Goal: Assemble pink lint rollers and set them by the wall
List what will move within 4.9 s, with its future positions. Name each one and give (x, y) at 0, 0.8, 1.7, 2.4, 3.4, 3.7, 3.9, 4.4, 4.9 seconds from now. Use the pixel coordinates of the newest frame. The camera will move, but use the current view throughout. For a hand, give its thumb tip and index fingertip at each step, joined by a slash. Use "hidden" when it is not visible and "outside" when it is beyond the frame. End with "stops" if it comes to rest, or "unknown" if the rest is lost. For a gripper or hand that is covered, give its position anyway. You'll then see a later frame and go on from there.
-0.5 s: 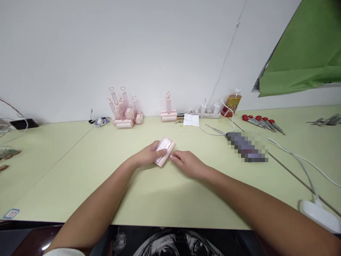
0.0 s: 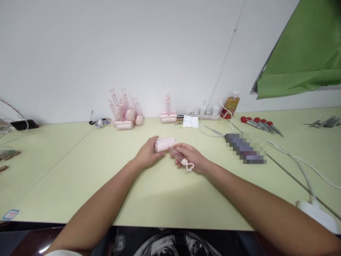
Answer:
pink lint roller with heart-tipped handle: (166, 145) (167, 140) (167, 121) (170, 121) stops
clear plastic roller cover: (164, 143) (167, 144) (166, 125) (170, 125) stops
left hand: (165, 153)/(159, 137) (168, 149)/(157, 135) (167, 153)/(163, 141) (166, 155)/(165, 146) (165, 156)/(165, 149) (165, 156)/(165, 149) (165, 156)/(165, 149) (164, 155)/(164, 148) (139, 118)/(135, 114)
right hand: (175, 149)/(174, 148) (170, 136)/(171, 134) (168, 119)/(170, 117) (168, 144)/(166, 136) unknown

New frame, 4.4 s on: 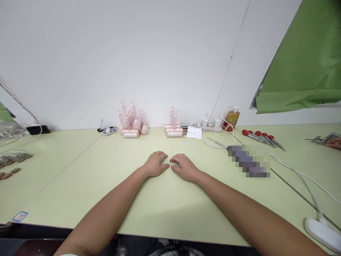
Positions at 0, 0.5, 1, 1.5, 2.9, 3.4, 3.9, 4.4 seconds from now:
pink lint roller head frame: (137, 124) (139, 125) (141, 125) (143, 125) (170, 160) (171, 164) (180, 151) (177, 155)
clear plastic roller cover: hidden hidden hidden (147, 127) (169, 170) (163, 164) (155, 151) (154, 147)
white adhesive paper roll: hidden hidden hidden hidden (169, 168) (165, 165) (174, 150) (171, 156)
clear pink handle tube: hidden hidden hidden hidden (175, 147) (184, 158) (194, 151) (191, 151)
pink handle cap with heart loop: hidden hidden hidden hidden (179, 136) (199, 154) (208, 150) (204, 149)
left hand: (168, 165)/(168, 157) (144, 128)/(141, 124) (144, 127)/(140, 125) (143, 134)/(141, 128) (167, 167)/(163, 151) (167, 157)/(159, 146) (155, 154)/(152, 148) (152, 152)/(150, 142)
right hand: (173, 166)/(169, 163) (172, 167)/(168, 164) (171, 167)/(168, 165) (171, 166)/(168, 161) (171, 165)/(171, 158) (174, 156)/(171, 161) (185, 145)/(181, 150) (181, 147)/(178, 151)

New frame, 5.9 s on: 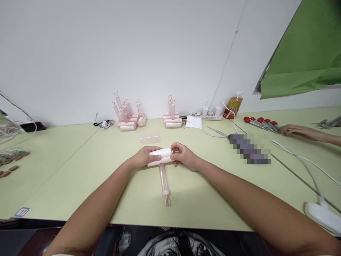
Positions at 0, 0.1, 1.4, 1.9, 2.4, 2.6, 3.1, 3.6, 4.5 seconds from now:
pink lint roller head frame: (161, 161) (164, 162) (174, 162) stops
white adhesive paper roll: (161, 153) (163, 153) (164, 146) (161, 147) (162, 146) (162, 148) (163, 150) (163, 148) (170, 142)
round pink roll end cap: hidden hidden hidden hidden hidden hidden hidden (148, 146) (158, 152)
clear pink handle tube: (164, 178) (166, 178) (172, 179) stops
left hand: (162, 157)/(165, 153) (164, 157)/(166, 153) (167, 152)/(167, 145) (160, 147)/(152, 141) (160, 146)/(151, 142) (160, 147)/(151, 142) (160, 147)/(149, 145) (160, 144)/(151, 143) (159, 151)/(157, 141)
right hand: (170, 158)/(172, 151) (170, 156)/(174, 151) (173, 147)/(174, 143) (173, 147)/(170, 147) (172, 147)/(170, 146) (172, 149)/(170, 147) (173, 153)/(169, 149) (175, 151)/(172, 145) (178, 144)/(175, 143)

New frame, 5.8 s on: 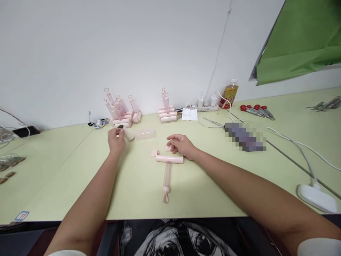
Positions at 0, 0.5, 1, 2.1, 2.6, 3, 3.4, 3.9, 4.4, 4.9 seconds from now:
pink lint roller head frame: (169, 159) (169, 159) (169, 159) (169, 159) (154, 142) (153, 153) (154, 154) (146, 143) stops
round pink roll end cap: (154, 153) (154, 153) (155, 150) (140, 144) stops
clear pink handle tube: (167, 174) (167, 174) (167, 174) (166, 176) (163, 156) (170, 160) (169, 159) (167, 154) stops
pink handle cap with heart loop: (166, 193) (166, 193) (166, 193) (165, 193) (171, 169) (183, 167) stops
left hand: (121, 131)/(120, 130) (128, 133)/(124, 124) (152, 147)/(157, 145) (171, 160)/(168, 161) (154, 143)/(151, 150) (159, 148)/(154, 151) (160, 152)/(161, 151) (151, 141)/(151, 141) (143, 137)/(145, 135) (145, 139)/(145, 135)
right hand: (170, 143)/(167, 140) (171, 141)/(169, 139) (169, 144)/(166, 139) (168, 142)/(166, 140) (162, 146)/(160, 144) (163, 158)/(160, 156) (163, 156)/(161, 152) (161, 154)/(166, 156) stops

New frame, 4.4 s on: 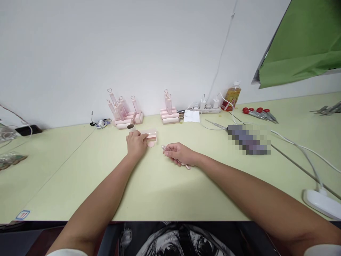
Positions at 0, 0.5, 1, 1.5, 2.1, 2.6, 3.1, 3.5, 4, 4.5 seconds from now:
clear pink handle tube: (170, 154) (170, 154) (171, 155) (160, 143) (161, 149) (160, 150) (151, 144) (154, 142) (164, 141) (164, 147)
pink handle cap with heart loop: (186, 166) (187, 166) (187, 166) (171, 146) (168, 149) (169, 147) (169, 145) (167, 150) (173, 138) (171, 142)
left hand: (146, 138)/(148, 135) (148, 140)/(148, 135) (152, 137)/(154, 137) (152, 140)/(152, 140) (168, 153)/(165, 153) (168, 152)/(163, 156) (158, 142)/(153, 138) (150, 134)/(147, 139) (158, 140)/(158, 143) (163, 154)/(169, 146)
right hand: (164, 154)/(168, 155) (164, 154)/(167, 156) (165, 154)/(165, 155) (166, 146)/(165, 148) (165, 149)/(171, 156) (167, 149)/(172, 156) (167, 145)/(171, 153) (169, 148)/(170, 158) (174, 135)/(173, 144) (172, 139)/(173, 149)

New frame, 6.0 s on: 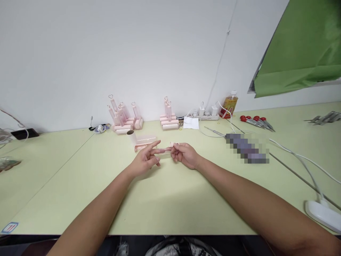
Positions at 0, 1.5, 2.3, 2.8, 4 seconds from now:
clear pink handle tube: (162, 150) (133, 140) stops
pink handle cap with heart loop: (173, 144) (172, 147) (133, 135) (130, 131) (130, 133)
left hand: (160, 157)/(160, 140) (137, 143)/(132, 142) (140, 138)/(138, 138) (133, 131)/(130, 134) unknown
right hand: (174, 143)/(174, 151) (170, 146)/(170, 154) (165, 159)/(169, 164) stops

